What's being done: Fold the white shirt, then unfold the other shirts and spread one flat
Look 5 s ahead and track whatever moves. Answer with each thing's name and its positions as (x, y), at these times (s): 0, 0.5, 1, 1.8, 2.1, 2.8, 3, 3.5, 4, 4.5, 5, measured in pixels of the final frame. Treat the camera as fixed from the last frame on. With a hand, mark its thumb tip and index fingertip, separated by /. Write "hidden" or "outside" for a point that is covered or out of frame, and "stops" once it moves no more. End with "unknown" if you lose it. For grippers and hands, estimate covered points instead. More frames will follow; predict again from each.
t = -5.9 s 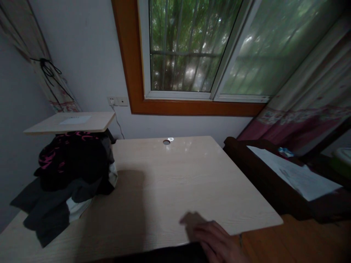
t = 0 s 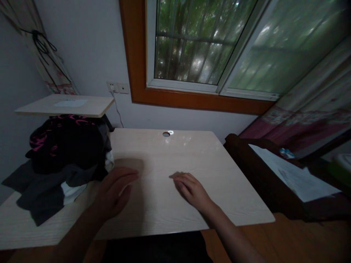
left hand: (132, 184)/(140, 175) (147, 169)/(151, 158) (146, 170)/(149, 161) (146, 170)/(149, 161) (148, 175)/(151, 160) (152, 186)/(155, 166) unknown
right hand: (180, 184)/(173, 181) (170, 172)/(164, 163) (171, 169)/(166, 162) (170, 170)/(166, 165) (168, 175)/(164, 164) (157, 188)/(156, 166) stops

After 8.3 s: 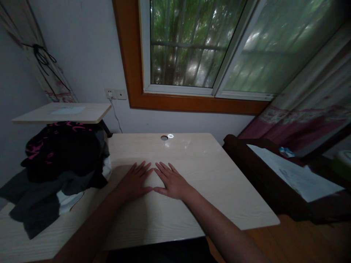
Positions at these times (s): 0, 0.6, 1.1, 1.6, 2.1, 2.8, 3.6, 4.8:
black T-shirt with pink print: (63, 151) (63, 151) (63, 151) (63, 151) (63, 151) (63, 151) (63, 151) (71, 151)

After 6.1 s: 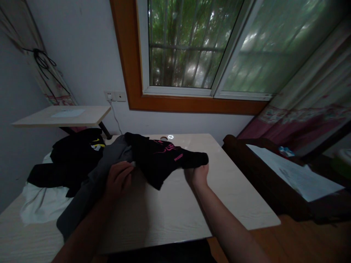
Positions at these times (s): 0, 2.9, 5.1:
black T-shirt with pink print: (162, 159) (164, 171) (151, 187)
dark gray T-shirt: (94, 184) (64, 166) (64, 166)
left hand: (129, 175)/(134, 168) (141, 154)/(148, 148) (126, 148)/(120, 141)
right hand: (201, 156)/(202, 157) (178, 170)/(180, 175) (157, 155)/(160, 152)

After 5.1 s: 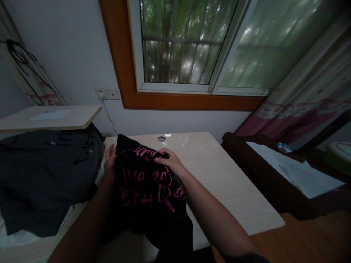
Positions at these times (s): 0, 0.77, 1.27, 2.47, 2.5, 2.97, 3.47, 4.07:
black T-shirt with pink print: (149, 196) (153, 188) (153, 187) (157, 189) (157, 187) (161, 189) (159, 195) (158, 190)
left hand: (120, 152)/(114, 145) (101, 155)/(103, 147) unknown
right hand: (155, 160)/(159, 156) (214, 134)/(217, 135) (203, 145)/(202, 143) unknown

